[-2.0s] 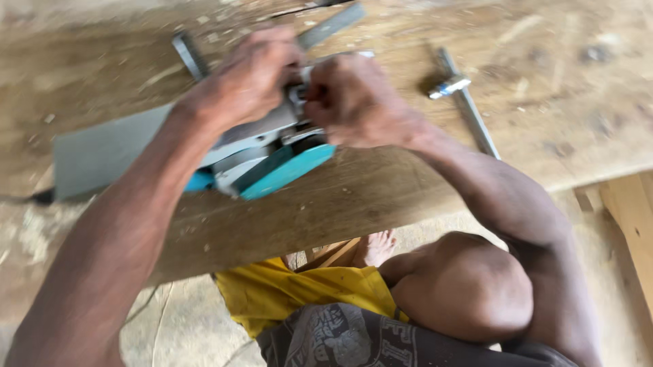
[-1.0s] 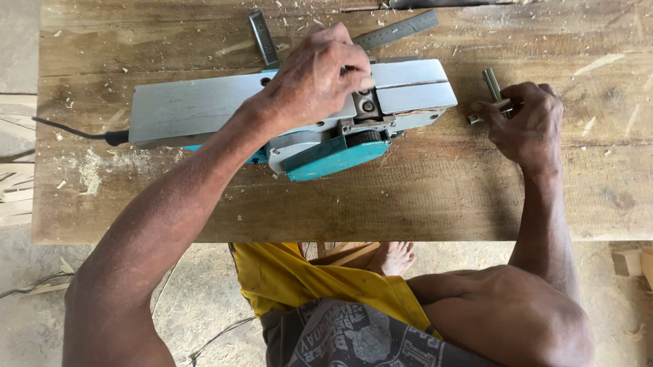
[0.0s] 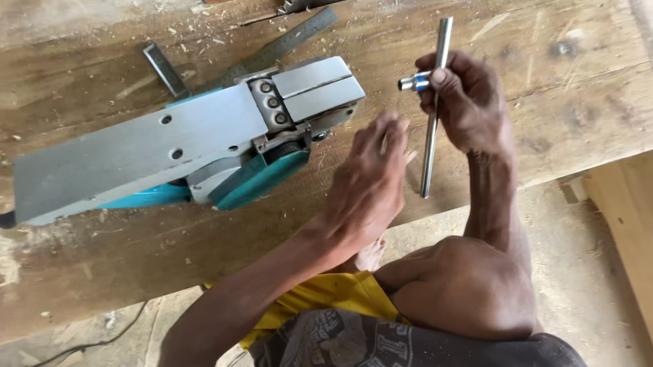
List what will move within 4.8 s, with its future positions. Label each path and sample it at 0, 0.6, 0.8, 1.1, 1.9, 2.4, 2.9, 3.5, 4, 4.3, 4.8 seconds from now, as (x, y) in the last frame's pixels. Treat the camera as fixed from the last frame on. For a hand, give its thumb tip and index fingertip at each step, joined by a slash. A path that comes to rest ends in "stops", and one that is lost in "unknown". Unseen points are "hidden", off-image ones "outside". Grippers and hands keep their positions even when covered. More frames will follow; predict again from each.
steel T-handle wrench: (435, 108) (449, 128) (461, 118) (482, 115) (458, 111) (434, 132) stops
small chrome socket with blue band: (412, 83) (442, 110) (453, 107) (470, 117) (387, 182) (260, 96) (221, 76) (217, 78) (220, 74) (219, 71) (222, 89)
left hand: (391, 147)/(399, 119) (444, 123)/(442, 105) (456, 124)/(447, 109) (464, 128)/(455, 112) (408, 174)/(378, 142) (303, 150)/(262, 123) (276, 159)/(271, 135) stops
right hand: (432, 72)/(422, 67) (460, 93)/(449, 91) (483, 77)/(469, 80) (499, 65)/(479, 70) (445, 46)/(442, 46) (286, 84)/(281, 81) (246, 64)/(235, 70) (250, 68)/(230, 70) (246, 67)/(233, 58) (245, 67)/(234, 57) (258, 84)/(233, 75)

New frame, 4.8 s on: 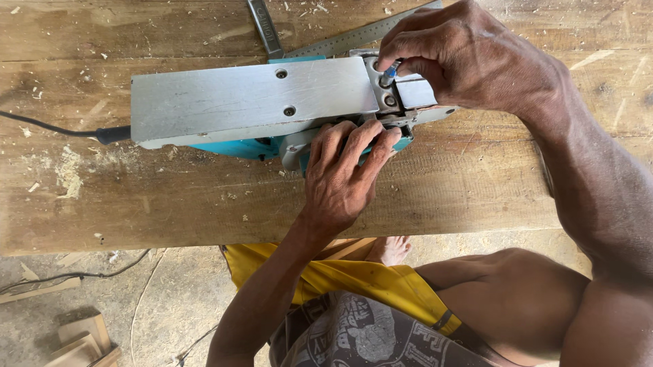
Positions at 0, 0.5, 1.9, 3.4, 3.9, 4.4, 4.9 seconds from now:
small chrome socket with blue band: (390, 74) (388, 78) (404, 95) (482, 145) hidden hidden hidden
steel try square: (342, 41) (342, 41) (342, 46) (362, 49) (360, 49) (365, 51) (370, 50)
left hand: (382, 158)/(395, 133) (380, 159)/(396, 134) (288, 27)/(281, 24) (301, 15)/(295, 15) (302, 33)/(302, 25) (307, 33)/(310, 31) (303, 31)/(307, 33)
right hand: (398, 77)/(382, 62) (398, 84)/(379, 67) (419, 96)/(397, 81) (488, 130)/(485, 129) (441, 139)/(446, 116) (399, 160)/(406, 127) (398, 158)/(401, 132)

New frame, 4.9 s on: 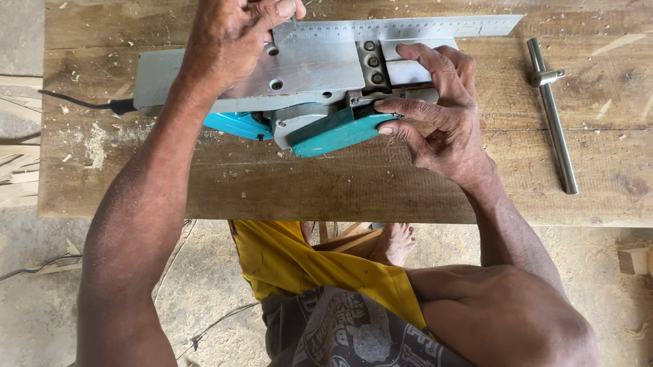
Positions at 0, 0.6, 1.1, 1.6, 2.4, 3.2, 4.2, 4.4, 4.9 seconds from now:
left hand: (285, 10)/(290, 13) (287, 13)/(288, 14) (284, 13)/(286, 12) (282, 15)/(284, 7) (285, 12)/outside (298, 9)/(292, 20) (369, 42)/(360, 52) stops
right hand: (378, 137)/(380, 110) (376, 133)/(368, 113) (376, 133)/(366, 114) (377, 134)/(366, 115) (431, 48)/(430, 43) (385, 99)/(385, 88) (381, 94)/(378, 83) stops

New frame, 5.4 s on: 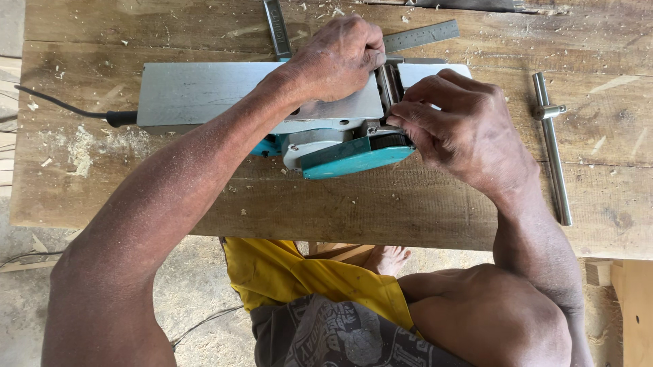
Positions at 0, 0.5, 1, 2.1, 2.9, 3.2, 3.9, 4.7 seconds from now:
small chrome socket with blue band: (484, 141) (484, 141) (484, 141) (484, 141) (484, 141) (484, 141) (528, 59) (417, 53)
left hand: (379, 60)/(372, 70) (381, 60)/(373, 70) (383, 60)/(377, 70) (383, 82)/(376, 71) (385, 87)/(374, 73) (388, 86)/(374, 70) (400, 95)/(388, 57) (399, 96)/(385, 51)
right hand: (400, 125)/(395, 114) (399, 126)/(395, 113) (397, 126)/(395, 113) (400, 128)/(397, 115) (527, 98)/(513, 94) (572, 124)/(566, 123) (521, 55)/(507, 50) (412, 55)/(393, 40)

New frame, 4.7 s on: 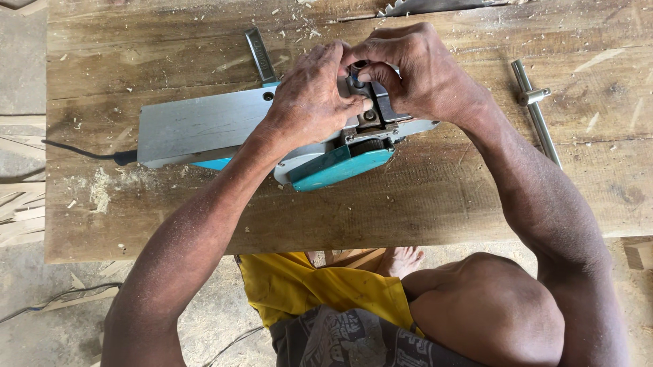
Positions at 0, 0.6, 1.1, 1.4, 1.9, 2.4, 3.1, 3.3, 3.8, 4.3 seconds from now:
small chrome socket with blue band: (358, 72) (358, 72) (371, 68) (366, 93) (366, 90) (367, 107) (365, 104) (370, 106) (466, 112) hidden
steel try square: (261, 56) (261, 56) (261, 56) (261, 56) (261, 56) (261, 56) (261, 56) (261, 56) (351, 72) (346, 62)
left hand: (367, 107)/(348, 68) (368, 110)/(351, 61) (358, 101)/(349, 66) (351, 90)/(348, 68) (350, 83)/(347, 67) (349, 82)/(348, 76) (345, 77)/(347, 74) (329, 62)/(338, 54) (277, 51)/(275, 48) (277, 32)/(268, 34)
right hand: (367, 70)/(345, 61) (354, 75)/(353, 60) (373, 67)/(362, 59) (376, 91)/(358, 76) (355, 99)/(368, 86) (371, 101)/(362, 91) (355, 111)/(363, 95) (358, 112)/(366, 99) (475, 91)/(468, 89) (469, 133)/(467, 123)

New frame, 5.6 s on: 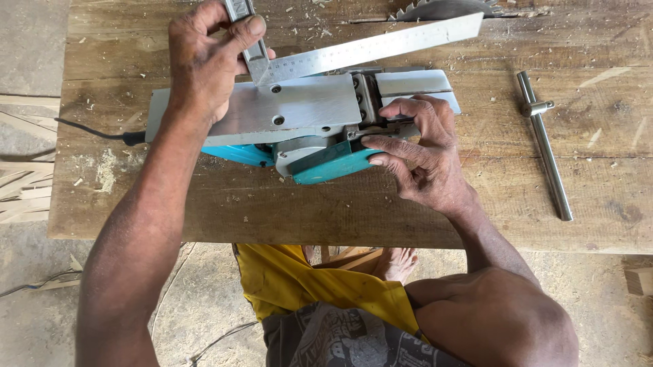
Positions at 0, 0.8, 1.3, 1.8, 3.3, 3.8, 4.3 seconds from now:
small chrome socket with blue band: hidden (429, 61) (429, 61) (429, 61) hidden hidden (389, 38)
steel try square: (342, 55) (377, 56) stops
left hand: (257, 22)/(252, 18) (304, 38)/(297, 47) (365, 72)/(356, 71) (358, 77)/(351, 79) unknown
right hand: (367, 167)/(366, 144) (386, 138)/(379, 130) (377, 120)/(373, 113) (380, 122)/(371, 114) (402, 34)/(407, 16) (478, 35)/(468, 16) (381, 46)/(390, 33)

